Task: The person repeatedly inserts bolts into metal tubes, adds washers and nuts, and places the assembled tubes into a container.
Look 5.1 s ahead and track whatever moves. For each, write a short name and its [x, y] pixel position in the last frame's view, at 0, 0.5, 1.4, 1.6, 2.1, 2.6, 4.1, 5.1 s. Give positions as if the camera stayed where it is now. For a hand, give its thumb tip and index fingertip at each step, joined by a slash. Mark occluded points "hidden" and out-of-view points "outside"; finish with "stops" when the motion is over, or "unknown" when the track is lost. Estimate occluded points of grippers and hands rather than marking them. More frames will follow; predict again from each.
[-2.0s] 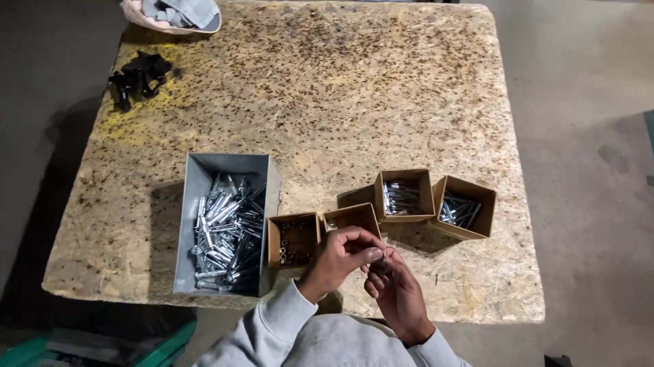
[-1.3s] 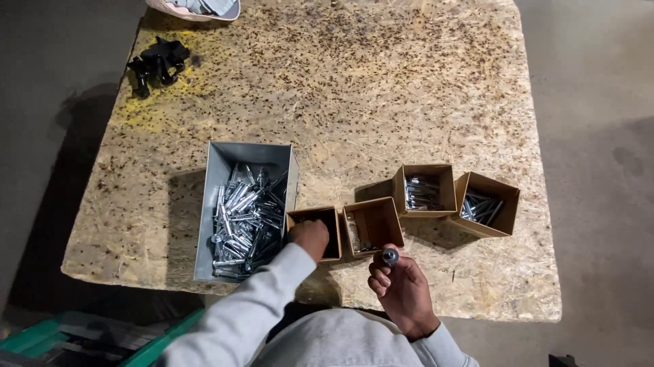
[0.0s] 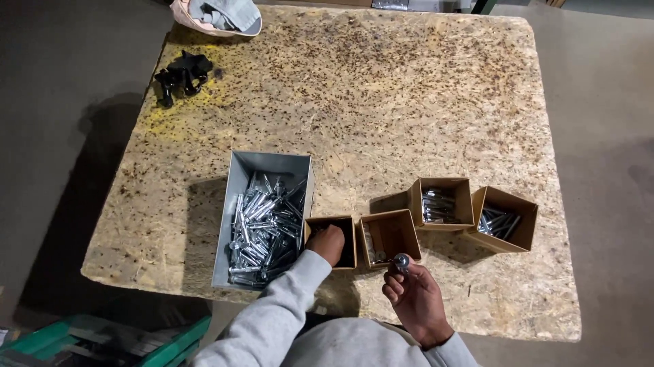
steel bolt with metal tube: [402, 265] [386, 267] [387, 262] [387, 261] [381, 261] [376, 265] hidden hidden
steel washer: [402, 261] [384, 263] [385, 259] [383, 259] [377, 258] hidden hidden hidden
left hand: [331, 243]/[337, 242] [381, 263]/[377, 256] [377, 251]/[382, 251] [384, 256]/[386, 251] [386, 258]/[383, 239] [368, 267]/[377, 259] [395, 219]/[396, 217] [439, 215]/[431, 193]
right hand: [402, 267]/[407, 270] [393, 260]/[390, 262] [393, 257]/[389, 257] [392, 256]/[388, 257] [390, 257]/[387, 259] [382, 260]/[377, 261] [478, 223]/[481, 221] [456, 257]/[452, 247]

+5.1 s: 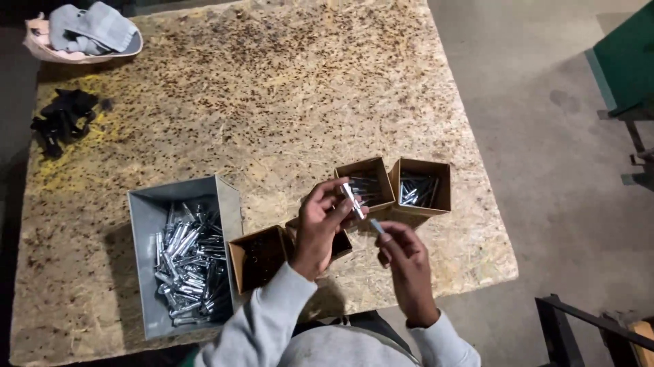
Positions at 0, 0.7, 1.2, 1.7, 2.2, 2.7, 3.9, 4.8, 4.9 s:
steel bolt: [379, 228] [371, 233] [368, 242] [339, 250] [315, 263] [309, 265] [318, 263] [319, 266] [318, 270]
shiny metal tube: [353, 201] [372, 236] [369, 244] [340, 252] [316, 265] [312, 269] [319, 265] [321, 266] hidden
steel washer: hidden hidden hidden [328, 247] [317, 255] [306, 262] [316, 260] [314, 267] hidden
left hand: [353, 203]/[344, 181] [322, 239]/[324, 245] [322, 251]/[329, 257] [323, 245]/[329, 241] [295, 274]/[299, 266] [271, 281]/[279, 268] [287, 268]/[287, 263] [297, 269]/[302, 265] [294, 280]/[307, 270]
right hand: [383, 238]/[377, 229] [375, 231]/[372, 228] [371, 239]/[369, 239] [346, 251]/[342, 248] [322, 263]/[317, 258] [315, 267]/[311, 260] [326, 263]/[324, 260] stops

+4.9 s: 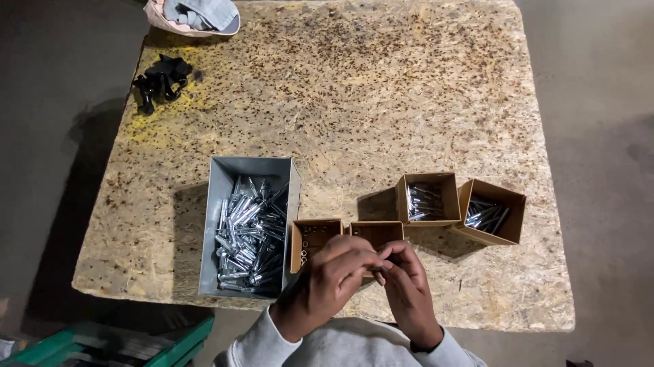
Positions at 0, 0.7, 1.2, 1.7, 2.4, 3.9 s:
steel bolt: [379, 265] [359, 260] [331, 280] hidden hidden hidden
left hand: [360, 268]/[379, 261] [359, 262]/[347, 248] [322, 289]/[328, 282] [219, 244]/[233, 242] [402, 223]/[407, 228] [399, 256]/[404, 252]
right hand: [384, 261]/[382, 259] [370, 262]/[367, 259] [333, 272]/[325, 259] [380, 251]/[372, 244] [467, 211]/[463, 194] [484, 259]/[475, 259]

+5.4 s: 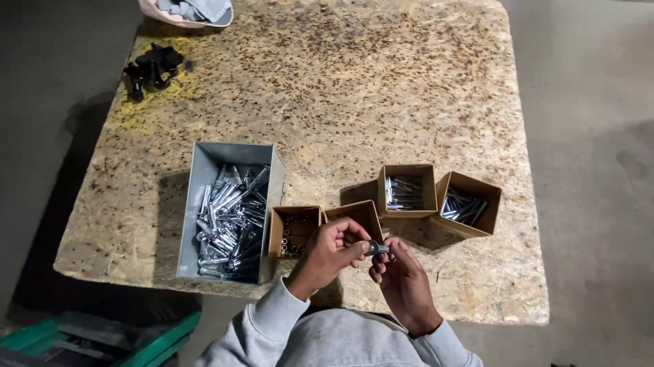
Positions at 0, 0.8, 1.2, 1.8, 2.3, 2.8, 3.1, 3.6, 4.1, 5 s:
steel bolt: [382, 250] [375, 254] [371, 254] [351, 257] [341, 254] [348, 246] [350, 245] [341, 245] [339, 245] [336, 252]
shiny metal tube: [382, 250] [376, 256] [373, 256] [353, 256] [342, 254] [347, 246] [348, 245] [343, 245] [339, 245] [337, 252]
steel washer: [371, 248] [375, 253] [372, 253] [347, 258] [335, 254] [337, 246] [339, 245] [335, 243] [332, 246] [329, 251]
small hex nut: hidden hidden hidden [337, 258] [326, 254] [329, 245] [332, 244] [331, 243] [324, 244] [325, 250]
left hand: [372, 245]/[369, 240] [313, 238]/[313, 248] [304, 241]/[311, 244] [336, 255]/[335, 255] [323, 247]/[327, 248] [324, 245]/[332, 238] [327, 244]/[333, 238] [332, 247]/[331, 229] [326, 248]/[325, 243] [317, 257]/[318, 233]
right hand: [393, 243]/[387, 248] [388, 248]/[380, 246] [384, 249]/[377, 244] [361, 251]/[356, 251] [351, 251]/[347, 252] [358, 246]/[354, 244] [358, 245]/[353, 242] [351, 243]/[346, 244] [348, 244]/[344, 245] [346, 250]/[342, 250]

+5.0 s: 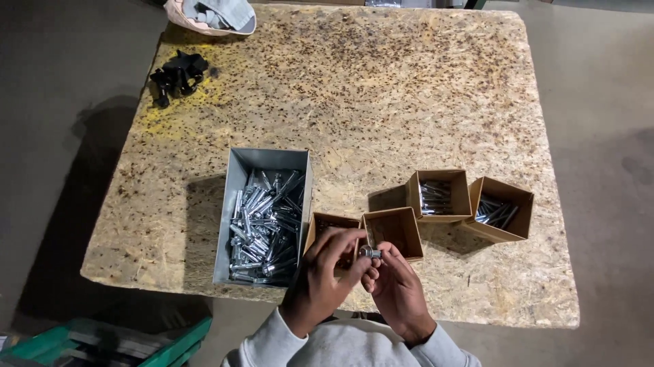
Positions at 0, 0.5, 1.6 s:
steel bolt: [374, 254] [368, 256] [325, 257]
shiny metal tube: [375, 254] [367, 256] [325, 257]
left hand: [365, 258]/[364, 234] [354, 251]/[351, 248] [307, 259]/[311, 252]
right hand: [385, 251]/[380, 251] [375, 253]/[371, 252] [354, 256]/[326, 257]

